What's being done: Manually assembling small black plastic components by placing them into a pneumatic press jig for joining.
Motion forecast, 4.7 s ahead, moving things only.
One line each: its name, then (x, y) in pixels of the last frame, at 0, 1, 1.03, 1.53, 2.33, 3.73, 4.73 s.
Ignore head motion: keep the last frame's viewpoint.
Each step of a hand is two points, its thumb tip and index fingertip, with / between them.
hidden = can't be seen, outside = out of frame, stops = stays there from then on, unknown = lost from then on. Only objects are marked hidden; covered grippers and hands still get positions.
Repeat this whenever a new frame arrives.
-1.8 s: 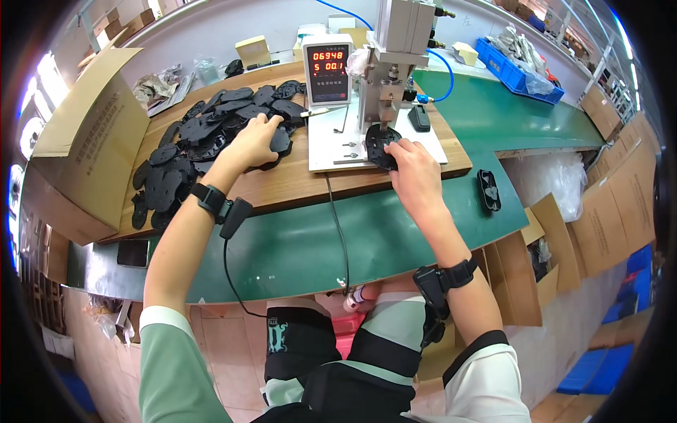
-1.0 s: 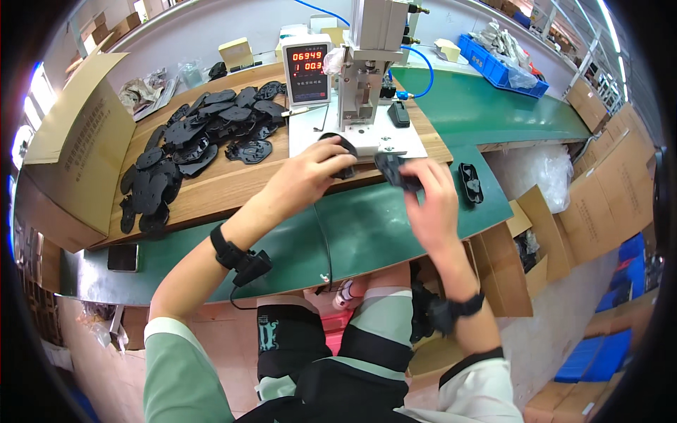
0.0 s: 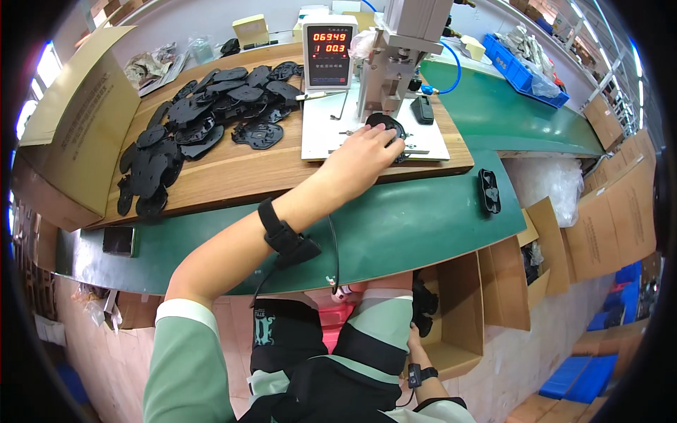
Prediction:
black oval plastic plate: (385, 136) (388, 138) (387, 137) (387, 140) (385, 137) (419, 322) hidden
black oval plastic plate: (258, 134) (258, 134) (258, 134) (258, 134) (272, 189) (390, 134) (387, 135)
left hand: (382, 156)/(399, 143) (376, 162)/(421, 133) (376, 162)/(420, 131) (359, 155)/(383, 119) (271, 215)/(287, 184) (384, 160)/(401, 140) (377, 157)/(396, 137)
right hand: (406, 323)/(405, 322) (418, 229)/(424, 200) (411, 210)/(419, 171) (402, 162)/(395, 138) (399, 158)/(392, 149) (413, 321)/(416, 318) (416, 292)/(412, 289)

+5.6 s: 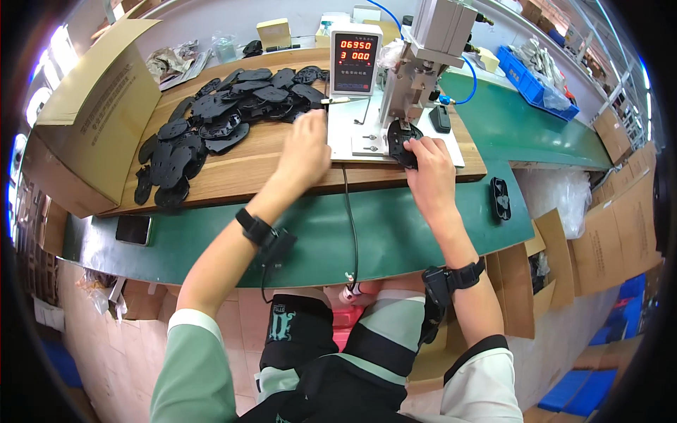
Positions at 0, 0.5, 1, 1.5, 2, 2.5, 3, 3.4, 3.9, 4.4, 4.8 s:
black oval plastic plate: (404, 144) (406, 145) (403, 144) (457, 265) (419, 330) hidden hidden hidden hidden hidden hidden
black oval plastic plate: hidden (297, 156) (314, 163) (402, 140) (401, 145) (401, 144) (410, 142) (404, 145) (406, 144) (405, 144) (430, 159)
black oval plastic plate: hidden hidden hidden hidden hidden hidden hidden hidden (287, 148) (299, 156) (357, 148)
left hand: (319, 143)/(321, 111) (311, 183)/(302, 160) (304, 188)/(317, 160) (388, 163)/(415, 146) (383, 164)/(411, 141) (385, 164)/(408, 140) (407, 167)/(437, 122) (326, 140)/(323, 99) (306, 169)/(297, 143) (305, 176)/(306, 152) (343, 172)/(364, 149)
right hand: (414, 166)/(409, 146) (416, 168)/(410, 148) (415, 164)/(409, 144) (453, 275)/(461, 262) (408, 335)/(411, 330) (432, 304)/(428, 303) (419, 176)/(421, 148) (416, 170)/(413, 151) (419, 170)/(413, 150) (417, 171)/(412, 152) (431, 179)/(438, 164)

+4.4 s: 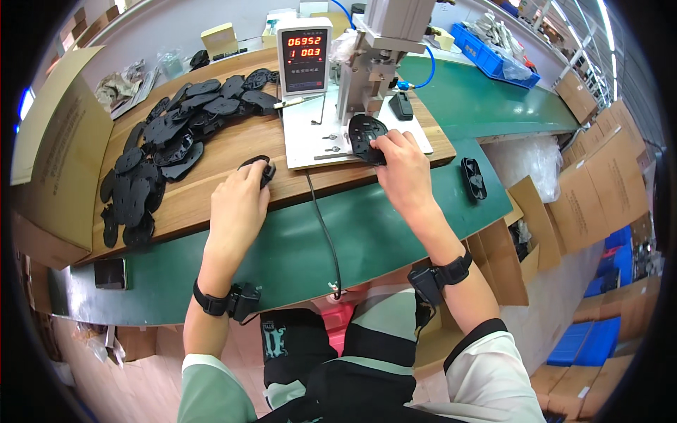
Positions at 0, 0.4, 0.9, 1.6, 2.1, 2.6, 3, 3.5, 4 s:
black oval plastic plate: (367, 139) (395, 152) (447, 306) hidden hidden hidden hidden hidden hidden
black oval plastic plate: (258, 170) (317, 153) (366, 136) (366, 137) (367, 137) (367, 140) (371, 139) (370, 139) (382, 145)
black oval plastic plate: hidden hidden hidden hidden (129, 206) (129, 206) (133, 190) (207, 162) (353, 159)
left hand: (268, 191)/(265, 165) (306, 181)/(324, 154) (358, 163)/(380, 142) (359, 167)/(379, 144) (360, 166)/(384, 137) (343, 178)/(362, 135) (146, 205)/(129, 174) (197, 177)/(201, 152) (324, 174)/(346, 149)
right hand: (383, 165)/(375, 147) (400, 172)/(405, 156) (444, 312)/(449, 307) (395, 313)/(399, 305) (415, 228)/(419, 197) (381, 161)/(378, 139) (383, 162)/(379, 143) (382, 165)/(381, 147) (391, 168)/(392, 151)

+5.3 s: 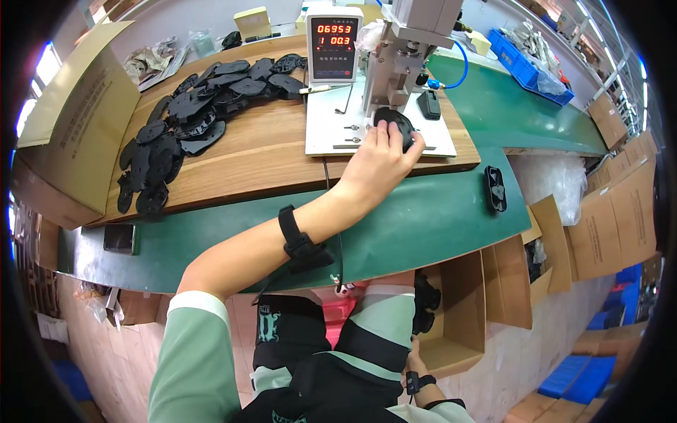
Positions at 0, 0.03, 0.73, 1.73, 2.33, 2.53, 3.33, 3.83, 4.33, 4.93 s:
black oval plastic plate: (394, 129) (395, 129) (386, 130) (388, 126) (387, 134) (393, 136) (387, 133) (388, 132) (447, 295) (418, 319)
black oval plastic plate: hidden hidden hidden (156, 169) (156, 169) (190, 163) (256, 145) (281, 137) (387, 127) (390, 129)
black oval plastic plate: (151, 201) (151, 201) (151, 201) (151, 201) (148, 201) (181, 195) (237, 167) stops
left hand: (389, 153)/(399, 136) (391, 154)/(403, 137) (384, 147)/(393, 127) (399, 154)/(413, 108) (177, 195)/(154, 175) (205, 201)/(197, 182) (262, 159)/(252, 144) (275, 151)/(281, 136) (381, 158)/(404, 138) (389, 150)/(402, 129)
right hand: (402, 335)/(404, 333) (402, 335)/(404, 334) (413, 313)/(411, 309) (404, 148)/(403, 122) (403, 155)/(399, 139) (402, 158)/(399, 140) (398, 160)/(395, 143) (399, 153)/(396, 140) (449, 300)/(456, 294) (412, 324)/(413, 321)

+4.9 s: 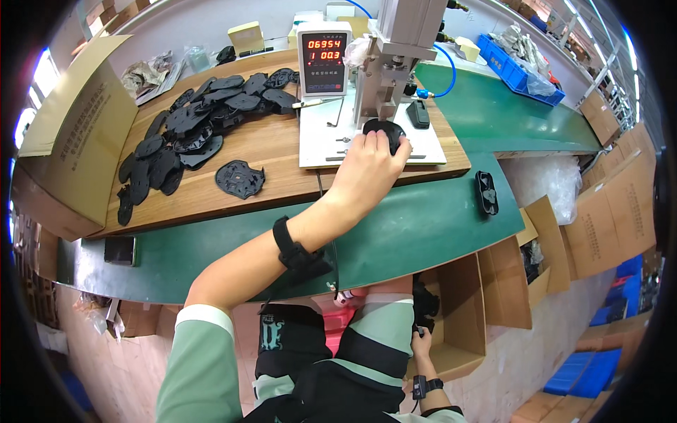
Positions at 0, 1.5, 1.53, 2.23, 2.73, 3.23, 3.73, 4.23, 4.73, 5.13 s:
black oval plastic plate: (384, 139) (389, 139) (388, 137) (385, 143) (391, 141) (447, 304) (420, 326) hidden hidden hidden
black oval plastic plate: (240, 179) (240, 179) (240, 179) (254, 190) (332, 184) (391, 140) (384, 141) (388, 139) (389, 142) (385, 146)
left hand: (385, 160)/(397, 139) (391, 167)/(398, 135) (391, 166)/(398, 135) (266, 212)/(262, 188) (305, 198)/(331, 171) (375, 163)/(397, 147) (366, 165)/(389, 145) (376, 165)/(396, 147) (378, 164)/(400, 141) (390, 165)/(398, 133)
right hand: (415, 331)/(416, 328) (401, 168)/(401, 136) (403, 166)/(402, 135) (399, 169)/(394, 148) (407, 156)/(402, 149) (441, 316)/(448, 303) (410, 326)/(411, 324) (405, 326)/(403, 325) (433, 285)/(435, 275) (399, 169)/(404, 132)

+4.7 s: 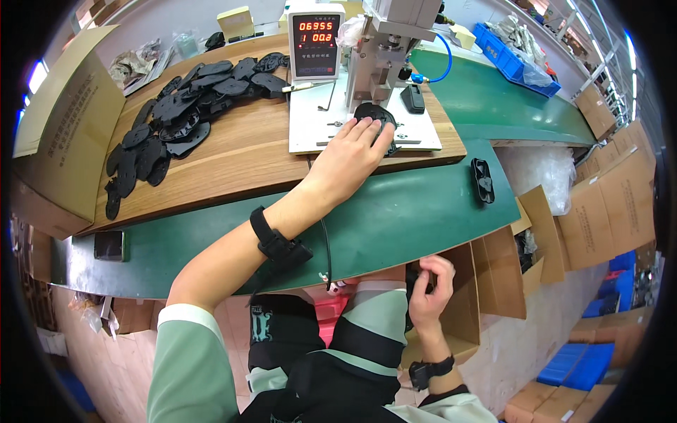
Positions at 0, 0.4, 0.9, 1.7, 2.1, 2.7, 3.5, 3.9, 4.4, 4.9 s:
black oval plastic plate: (376, 126) (379, 127) (378, 127) (369, 127) (388, 136) (426, 298) hidden hidden hidden hidden
black oval plastic plate: hidden hidden hidden (243, 151) (295, 125) (369, 125) stops
left hand: (363, 150)/(386, 126) (376, 150)/(384, 117) (297, 145)/(306, 115) (240, 166)/(242, 141) (281, 158)/(299, 132) (356, 156)/(384, 132) (365, 150)/(396, 113) (370, 157)/(398, 109) (188, 154)/(165, 138) (188, 150)/(169, 128)
right hand: (422, 272)/(425, 262) (385, 154)/(390, 116) (391, 149)/(384, 131) (382, 150)/(376, 132) (399, 149)/(400, 136) (428, 311)/(431, 303) (430, 249)/(436, 232) (383, 150)/(378, 129) (385, 154)/(380, 134) (380, 155)/(375, 135)

